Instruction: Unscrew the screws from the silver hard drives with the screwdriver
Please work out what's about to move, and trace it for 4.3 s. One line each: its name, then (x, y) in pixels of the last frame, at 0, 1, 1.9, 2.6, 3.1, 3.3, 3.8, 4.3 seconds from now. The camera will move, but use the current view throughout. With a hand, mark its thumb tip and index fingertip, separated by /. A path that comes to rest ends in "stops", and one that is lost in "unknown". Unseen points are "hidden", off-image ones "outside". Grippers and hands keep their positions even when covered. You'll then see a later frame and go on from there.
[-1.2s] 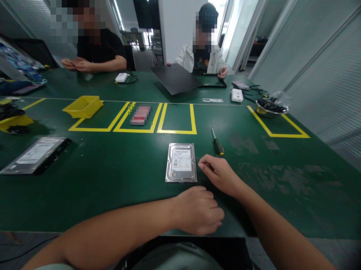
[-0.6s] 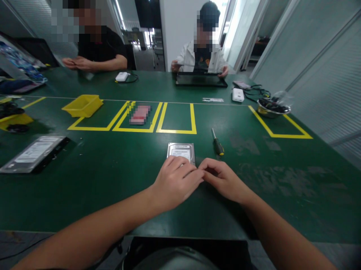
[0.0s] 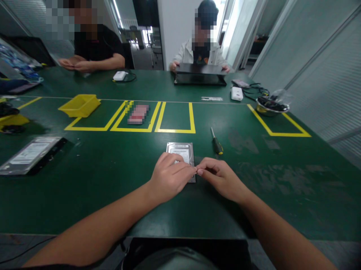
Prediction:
left hand: (192, 172)/(196, 172) (184, 167)/(187, 168) (195, 181)/(194, 179) (197, 182)/(196, 181) (196, 182)/(197, 182) (197, 182)/(195, 181) (195, 182)/(194, 182) (194, 182)/(193, 184)
right hand: (198, 170)/(195, 175) (198, 170)/(196, 171) (201, 168)/(199, 169) (201, 166)/(199, 169) (201, 167)/(199, 169) (201, 167)/(199, 169) (209, 159)/(206, 160) (217, 152)/(214, 147)

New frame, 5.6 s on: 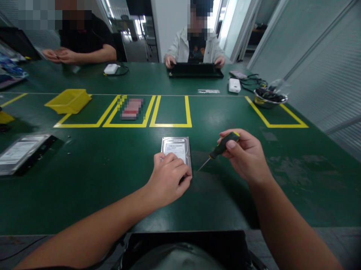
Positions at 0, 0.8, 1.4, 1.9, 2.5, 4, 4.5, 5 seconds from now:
black and yellow screwdriver: (218, 151) (214, 153) (215, 155) (214, 155) (206, 162) (197, 156) stops
left hand: (189, 176)/(189, 177) (191, 176)/(190, 177) (191, 176)/(190, 176) (191, 175)/(190, 176) (191, 176)/(188, 176) (190, 175)/(188, 176) (190, 175)/(187, 175) (189, 176)/(181, 175)
right hand: (226, 142)/(222, 135) (220, 149)/(217, 139) (216, 156)/(216, 144) (217, 159)/(212, 143) (210, 172)/(202, 154) (203, 157)/(196, 159) (200, 157)/(198, 163) (204, 155)/(199, 157)

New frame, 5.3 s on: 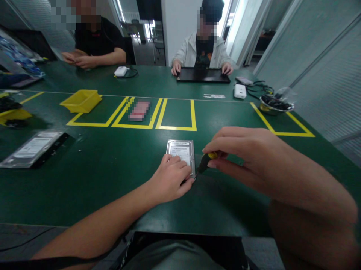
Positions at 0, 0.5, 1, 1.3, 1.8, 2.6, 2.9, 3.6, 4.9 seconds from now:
right hand: (212, 160)/(206, 160) (214, 158)/(202, 161) (211, 164)/(206, 169) (213, 162)/(207, 164) (218, 160)/(203, 167) (221, 162)/(200, 167) (216, 164)/(201, 165) (200, 160)/(212, 162) (211, 165)/(200, 165)

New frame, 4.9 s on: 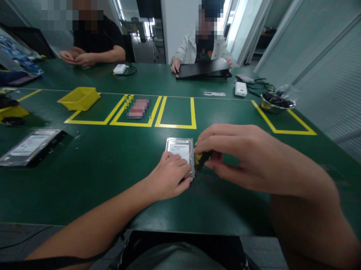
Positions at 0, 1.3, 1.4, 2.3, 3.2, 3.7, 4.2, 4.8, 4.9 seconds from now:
right hand: (210, 162)/(199, 161) (209, 160)/(212, 157) (206, 158)/(217, 155) (219, 159)/(201, 163) (217, 158)/(202, 167) (218, 160)/(201, 164) (211, 159)/(213, 156) (218, 159)/(202, 167) (218, 160)/(202, 168)

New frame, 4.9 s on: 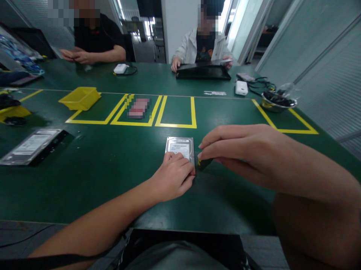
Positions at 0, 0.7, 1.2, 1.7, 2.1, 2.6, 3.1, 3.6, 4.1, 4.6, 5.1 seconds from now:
black and yellow screwdriver: (204, 162) (202, 155) (202, 155) (202, 158) (224, 147) (229, 130) (225, 141) (227, 138) stops
left hand: (193, 176)/(191, 176) (193, 176)/(191, 176) (192, 176)/(190, 176) (193, 176)/(190, 176) (191, 177)/(188, 174) (190, 180)/(187, 177) (191, 178)/(187, 176) (191, 178)/(187, 176) (191, 178)/(199, 167) (191, 179)/(201, 158) (198, 189)/(191, 168)
right hand: (218, 158)/(202, 167) (222, 158)/(205, 168) (222, 157)/(196, 160) (212, 156)/(194, 158) (247, 147)/(231, 144) (230, 134)/(234, 132) (224, 147)/(227, 142) (225, 144)/(229, 140) (226, 144)/(230, 139) (223, 147)/(226, 139) (224, 148)/(226, 139)

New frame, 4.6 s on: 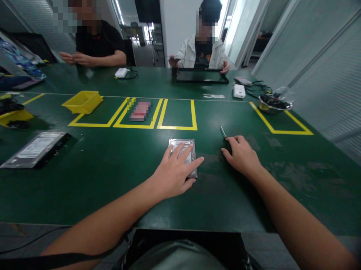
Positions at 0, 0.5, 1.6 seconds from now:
silver hard drive: (182, 158) (179, 157) (171, 155)
left hand: (194, 179)/(203, 159) (201, 188)/(193, 169) (180, 165)/(171, 136)

